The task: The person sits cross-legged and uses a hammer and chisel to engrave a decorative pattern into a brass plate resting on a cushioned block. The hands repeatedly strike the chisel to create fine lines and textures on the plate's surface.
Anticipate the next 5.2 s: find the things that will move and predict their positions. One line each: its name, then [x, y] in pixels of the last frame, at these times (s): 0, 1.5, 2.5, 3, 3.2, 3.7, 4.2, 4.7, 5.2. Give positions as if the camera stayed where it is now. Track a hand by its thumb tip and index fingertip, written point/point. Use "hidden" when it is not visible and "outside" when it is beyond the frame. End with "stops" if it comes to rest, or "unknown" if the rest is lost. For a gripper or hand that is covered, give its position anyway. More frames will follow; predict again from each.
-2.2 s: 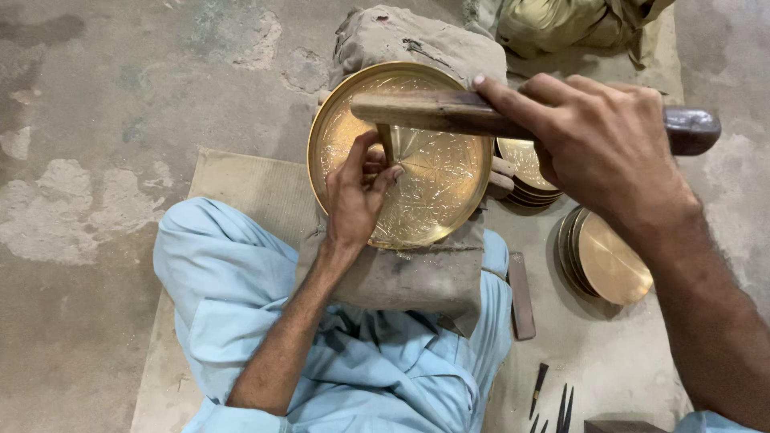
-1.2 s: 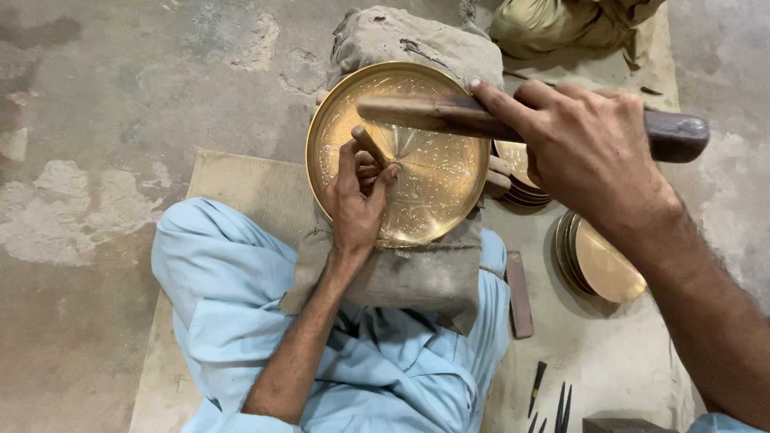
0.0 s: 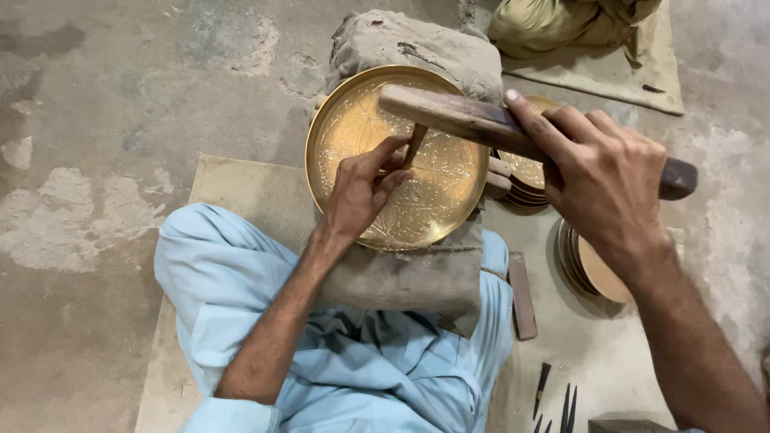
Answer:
long wooden mallet stick: [538, 137] [523, 154] [472, 87] [478, 95] [508, 109] [513, 117] [537, 153] [498, 107] [539, 129]
small metal engraving chisel: [414, 147] [405, 146] [382, 147] [377, 149] [382, 146] [389, 147] [393, 142] [402, 144] [428, 155]
left hand: [411, 172]/[414, 138] [401, 177]/[409, 136] [393, 172]/[380, 135] [390, 172]/[374, 140] [392, 174]/[378, 137] [392, 178]/[384, 139] [397, 173]/[391, 137] [402, 172]/[401, 136] [408, 183]/[426, 143]
right hand: [545, 152]/[516, 107] [468, 226]/[482, 204] [518, 134]/[501, 65] [516, 130]/[490, 63] [522, 119]/[484, 69] [540, 141]/[508, 84] [542, 175]/[516, 122] [540, 150]/[526, 81] [539, 178]/[564, 115]

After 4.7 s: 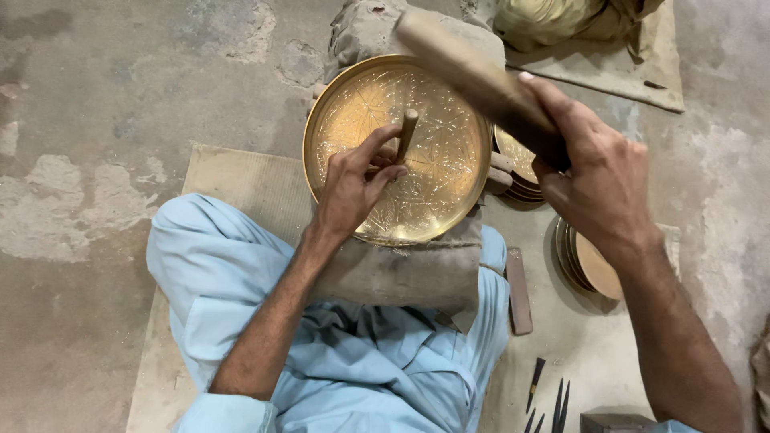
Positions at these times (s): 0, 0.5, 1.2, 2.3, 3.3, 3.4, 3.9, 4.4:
long wooden mallet stick: [505, 102] [546, 126] [526, 142] [510, 139] [573, 177] [535, 158] [559, 130] [569, 139]
small metal engraving chisel: [405, 138] [432, 150] [428, 150] [331, 162] [418, 139] [418, 140] [425, 145] [437, 154]
left hand: [405, 166]/[405, 130] [411, 178]/[430, 138] [411, 180]/[428, 142] [337, 200]/[332, 144] [410, 169]/[420, 128] [409, 169]/[420, 130] [409, 173]/[426, 133] [414, 179]/[436, 142]
right hand: [546, 147]/[535, 76] [544, 176]/[573, 112] [549, 190]/[556, 129] [485, 181]/[503, 153] [481, 236]/[492, 222] [504, 224]/[523, 198] [545, 196]/[571, 135] [541, 201]/[568, 139]

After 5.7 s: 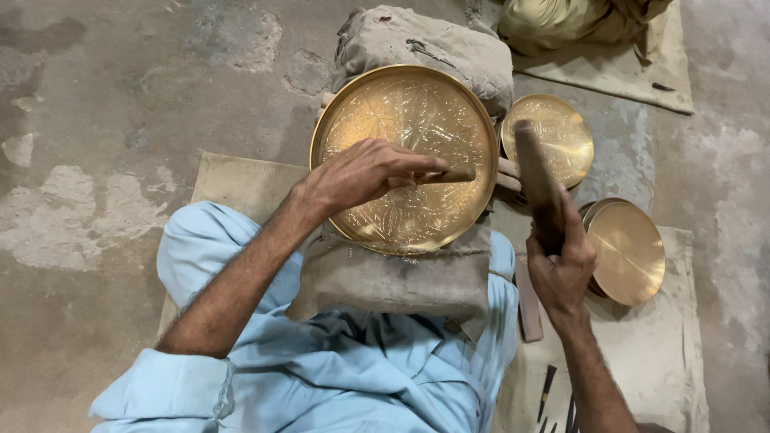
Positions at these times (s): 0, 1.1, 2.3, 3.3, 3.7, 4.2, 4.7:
long wooden mallet stick: [541, 195] [534, 84] [546, 120] [542, 122] [485, 83] [511, 104] [540, 132]
small metal engraving chisel: [445, 177] [395, 144] [397, 145] [380, 149] [377, 146] [393, 144] [432, 150]
left hand: [413, 185]/[445, 170] [396, 171]/[395, 133] [401, 173]/[393, 135] [399, 174]/[379, 142] [396, 171]/[376, 139] [403, 169]/[393, 131] [415, 182]/[430, 140]
right hand: [536, 235]/[560, 188] [542, 133]/[544, 63] [550, 131]/[518, 76] [537, 127]/[486, 88] [530, 112]/[501, 51] [538, 130]/[504, 64] [554, 172]/[557, 116]

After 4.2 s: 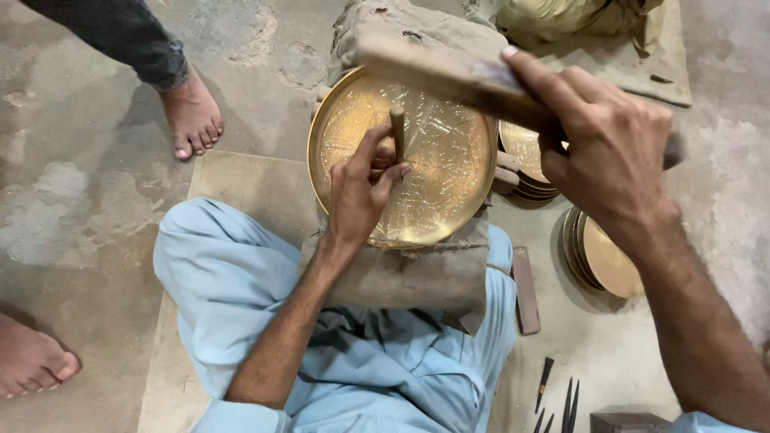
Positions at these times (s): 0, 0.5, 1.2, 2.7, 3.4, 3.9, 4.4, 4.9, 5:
long wooden mallet stick: [521, 99] [547, 128] [527, 176] [544, 112] [548, 122] [543, 141] [532, 128] [537, 162] [581, 145]
small metal engraving chisel: [398, 137] [437, 145] [435, 142] [383, 142] [398, 139] [408, 138] [420, 144] [444, 164] [447, 168]
left hand: [408, 163]/[399, 124] [420, 176]/[436, 134] [421, 172]/[439, 133] [400, 166]/[385, 135] [404, 168]/[391, 131] [410, 168]/[406, 129] [413, 173]/[418, 134] [414, 184]/[444, 155] [413, 189]/[443, 161]
right hand: [547, 125]/[516, 58] [560, 168]/[566, 112] [546, 214]/[555, 159] [541, 123]/[489, 72] [544, 135]/[497, 86] [555, 167]/[526, 101] [552, 154]/[547, 98] [544, 199]/[559, 163] [541, 196]/[561, 170]

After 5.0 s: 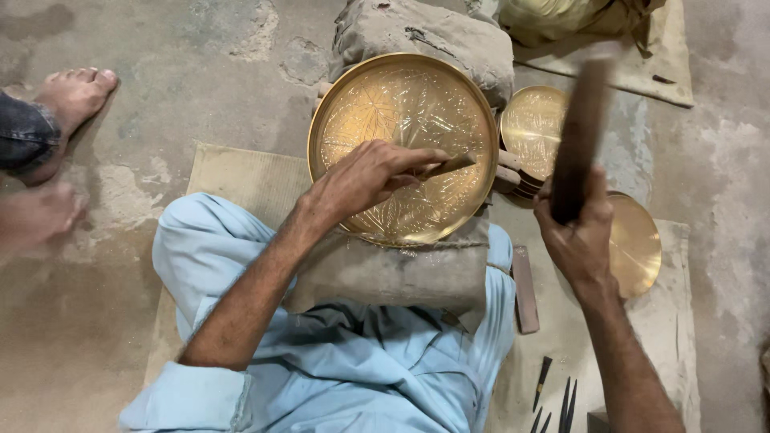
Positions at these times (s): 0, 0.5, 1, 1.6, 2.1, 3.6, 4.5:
long wooden mallet stick: [579, 144] [603, 133] [522, 163] [530, 104] [592, 173] [555, 210] [522, 134]
small metal engraving chisel: [445, 167] [435, 156] [402, 135] [370, 128] [408, 141] [444, 180] [420, 151]
left hand: [411, 188]/[441, 160] [412, 181]/[432, 139] [400, 164]/[403, 118] [377, 159]/[367, 113] [403, 174]/[407, 131] [415, 189]/[450, 171] [403, 179]/[417, 139]
right hand: [539, 196]/[559, 169] [546, 192]/[563, 156] [533, 205]/[546, 170] [497, 155]/[516, 129] [492, 218]/[513, 206] [516, 236]/[533, 227] [534, 179]/[552, 117]

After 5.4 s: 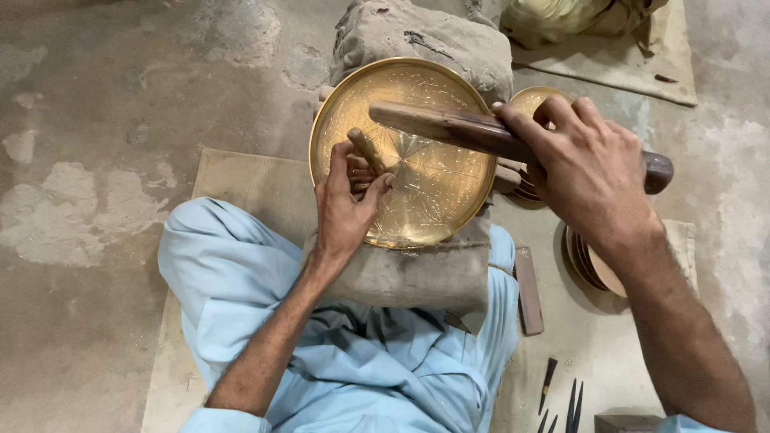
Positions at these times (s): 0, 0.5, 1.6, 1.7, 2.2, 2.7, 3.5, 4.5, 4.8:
long wooden mallet stick: [520, 141] [517, 106] [520, 128] [497, 101] [525, 133] [525, 182] [548, 196] [540, 140] [525, 118]
small metal engraving chisel: [369, 153] [373, 161] [402, 157] [403, 154] [423, 156] [432, 164] [443, 181] [408, 157] [399, 153]
left hand: [387, 175]/[366, 149] [393, 178]/[368, 155] [408, 183]/[398, 146] [407, 183]/[404, 146] [410, 185]/[421, 146] [414, 187]/[436, 146] [415, 196]/[446, 169] [403, 184]/[407, 145] [399, 183]/[395, 145]
right hand: [528, 166]/[506, 109] [500, 110]/[459, 75] [532, 136]/[500, 94] [536, 143]/[521, 80] [548, 182]/[555, 131] [546, 226]/[555, 187] [534, 230]/[561, 188] [549, 165]/[531, 108] [548, 156]/[529, 93]

